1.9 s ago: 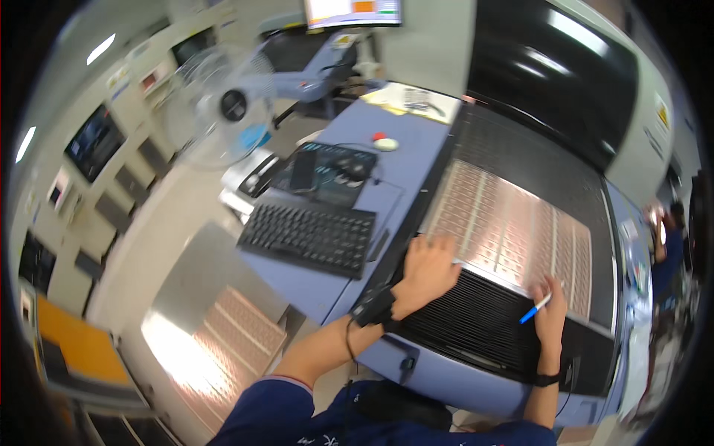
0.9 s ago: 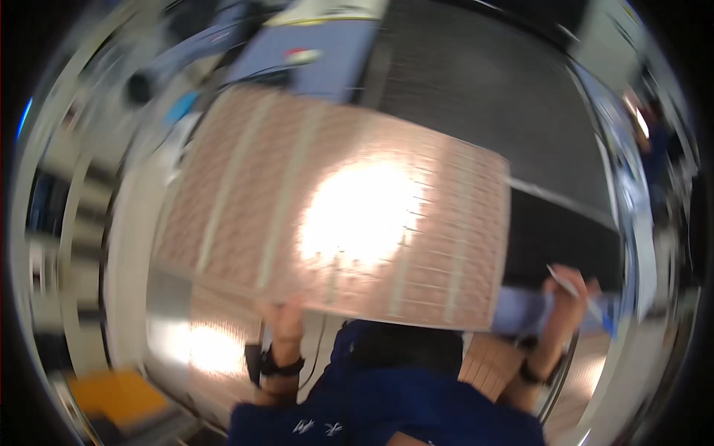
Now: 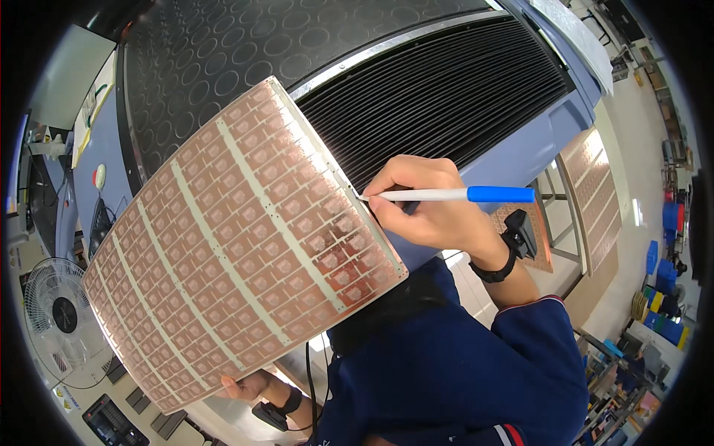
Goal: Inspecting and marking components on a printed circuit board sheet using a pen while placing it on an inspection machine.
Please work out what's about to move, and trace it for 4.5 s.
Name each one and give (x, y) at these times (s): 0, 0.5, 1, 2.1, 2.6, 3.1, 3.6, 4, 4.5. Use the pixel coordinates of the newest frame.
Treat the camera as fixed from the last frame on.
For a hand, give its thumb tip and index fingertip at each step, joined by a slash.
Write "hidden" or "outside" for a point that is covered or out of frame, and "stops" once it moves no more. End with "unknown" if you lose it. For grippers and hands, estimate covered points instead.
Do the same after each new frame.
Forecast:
white pen with blue cap: (450, 195) (450, 192) (454, 194) (495, 137) (492, 129) (490, 130) (492, 133) (587, 164) (582, 207)
copper circuit board sheet: (229, 250) (228, 251) (229, 252) outside (253, 424) (237, 441) outside outside outside
left hand: (221, 379)/(192, 365) (223, 381)/(193, 363) (221, 377)/(187, 368) (286, 441)/(279, 435) (321, 396)/(320, 390) (312, 382)/(322, 382) (288, 367)/(275, 367) stops
right hand: (376, 200)/(373, 192) (381, 202)/(381, 199) (387, 214)/(389, 211) (440, 140)/(439, 138) (441, 130)/(438, 130) (441, 128)/(439, 128) (436, 130)/(433, 130) (556, 136)/(545, 123) (577, 206)/(582, 210)

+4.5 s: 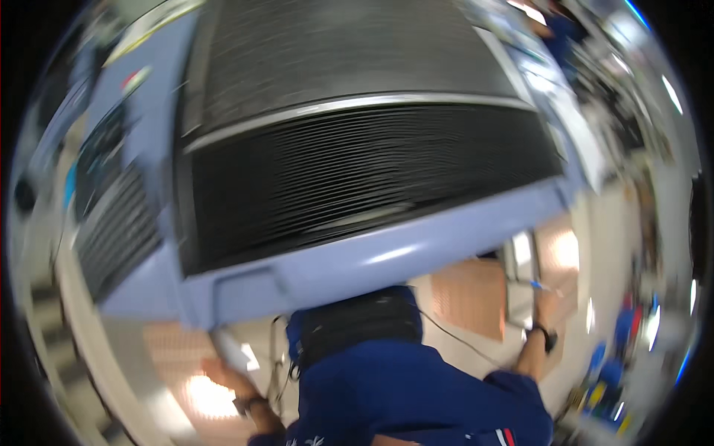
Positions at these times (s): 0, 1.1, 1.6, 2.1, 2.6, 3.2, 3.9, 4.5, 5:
white pen with blue cap: (547, 289) (602, 369) (636, 271) (392, 118) (395, 150) (389, 150) (412, 125) (430, 125) (438, 129)
copper circuit board sheet: (560, 259) (651, 250) (622, 87) (342, 35) (323, 49) (334, 46) (324, 10) hidden hidden
left hand: (218, 363)/(208, 359) (187, 296)/(144, 283) (175, 316)/(162, 285) (183, 317)/(175, 287) (177, 319)/(172, 291) (126, 263)/(113, 261) (165, 308)/(147, 295) (316, 348)/(320, 344) (323, 357)/(327, 356)
right hand: (543, 287)/(547, 292) (627, 330)/(627, 323) (650, 192)/(652, 182) (358, 95)/(359, 83) (359, 134)/(365, 101) (362, 131)/(365, 102) (381, 97)/(375, 76) (384, 84)/(378, 67) (388, 90)/(380, 76)

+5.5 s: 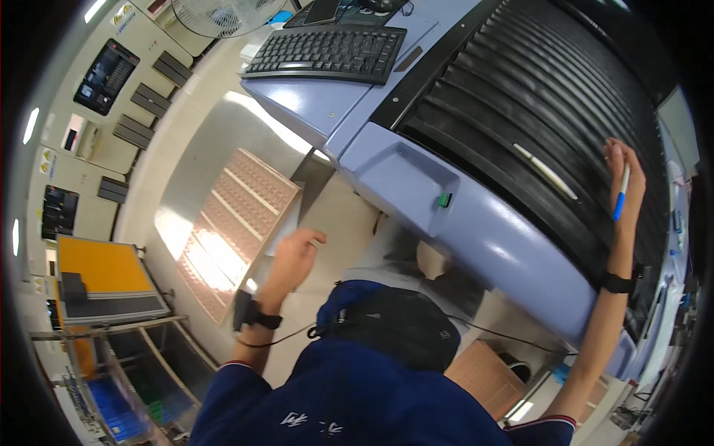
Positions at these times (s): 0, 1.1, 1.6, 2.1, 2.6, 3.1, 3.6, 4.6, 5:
white pen with blue cap: (623, 192) (582, 192) (596, 206) (602, 211) (599, 214) (598, 213) (598, 216) (602, 219) (616, 225)
left hand: (311, 248)/(320, 244) (615, 60)/(631, 123) (531, 118)/(541, 117) (536, 98)/(544, 137) (535, 150)/(535, 145) (543, 159)/(541, 152) (530, 157)/(551, 167) (542, 187)/(553, 192) (568, 172)/(565, 160)
right hand: (614, 145)/(609, 140) (589, 144)/(588, 139) (595, 160)/(594, 154) (591, 162)/(592, 156) (590, 164)/(591, 158) (590, 162)/(590, 156) (585, 166)/(585, 157) (588, 169)/(589, 159) (608, 171)/(603, 162)

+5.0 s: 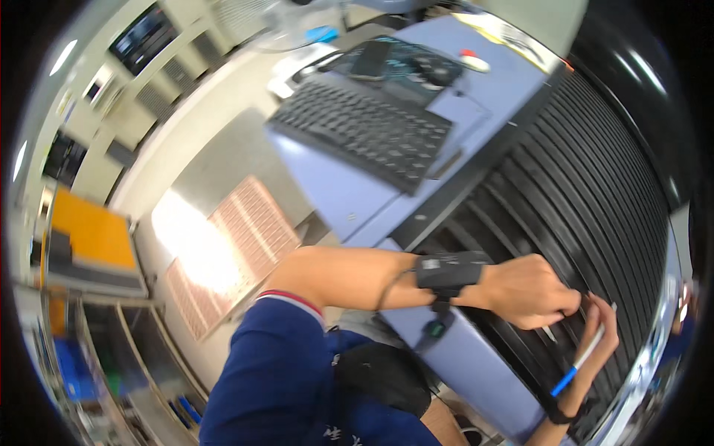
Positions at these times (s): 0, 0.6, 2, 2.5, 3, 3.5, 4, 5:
white pen with blue cap: (585, 355) (628, 329) (662, 292) (599, 307) (559, 322) (557, 325) (551, 324) (536, 327)
copper circuit board sheet: hidden (591, 140) (662, 229) (620, 243) (603, 231) (601, 231) (611, 245) (648, 186)
left hand: (554, 318)/(555, 307) (546, 199)/(546, 196) (535, 177)/(531, 155) (544, 205)/(546, 186) (518, 214)/(514, 191) (505, 197)/(494, 180) (435, 160)/(420, 119) (541, 252)/(546, 238)
right hand: (595, 305)/(593, 295) (635, 299)/(634, 289) (659, 272)/(655, 257) (603, 285)/(608, 279) (573, 289)/(583, 281) (566, 292)/(575, 287) (564, 296)/(572, 291) (549, 289)/(556, 278)

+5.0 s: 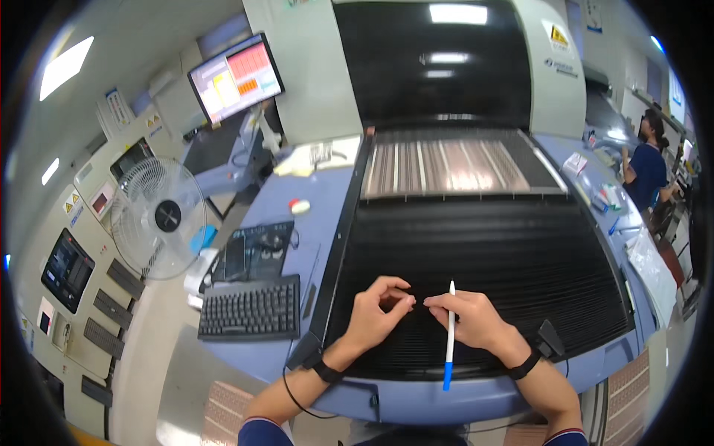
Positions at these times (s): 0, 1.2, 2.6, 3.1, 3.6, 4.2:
white pen with blue cap: (451, 337) (450, 344) (450, 346) (450, 346) (464, 341) (469, 317)
left hand: (408, 294)/(405, 282) (416, 320)/(415, 310) (414, 320)/(415, 313) (417, 321)/(417, 314) (425, 311)/(424, 302) (431, 300)/(426, 291)
right hand: (436, 308)/(431, 299) (428, 325)/(429, 316) (432, 325)/(432, 314) (432, 325)/(432, 317) (440, 314)/(434, 305) (445, 293)/(440, 284)

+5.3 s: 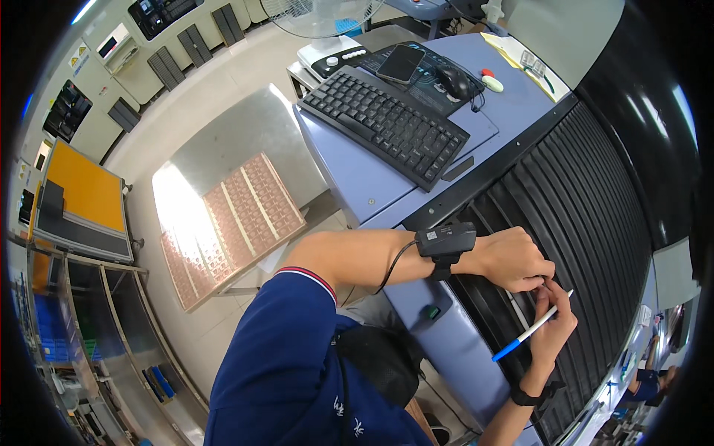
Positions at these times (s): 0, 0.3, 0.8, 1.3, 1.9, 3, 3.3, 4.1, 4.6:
white pen with blue cap: (534, 327) (536, 328) (540, 326) (546, 326) (568, 325) (498, 397) (537, 421) (518, 408) (519, 409)
copper circuit board sheet: hidden hidden hidden hidden (590, 210) (523, 207) (461, 241) (451, 248) (447, 247)
left hand: (536, 284)/(536, 276) (539, 279)/(539, 271) (541, 270)/(542, 262) (543, 266)/(543, 258) (540, 225)/(540, 221) (517, 297)/(525, 259) (317, 239)/(352, 219) (312, 193)/(338, 175) (310, 186)/(336, 175)
right hand: (543, 290)/(548, 280) (545, 290)/(550, 279) (550, 290)/(555, 279) (558, 289)/(561, 278) (583, 290)/(585, 279) (532, 357)/(562, 328) (547, 414)/(528, 387) (516, 378)/(516, 378) (515, 379)/(513, 381)

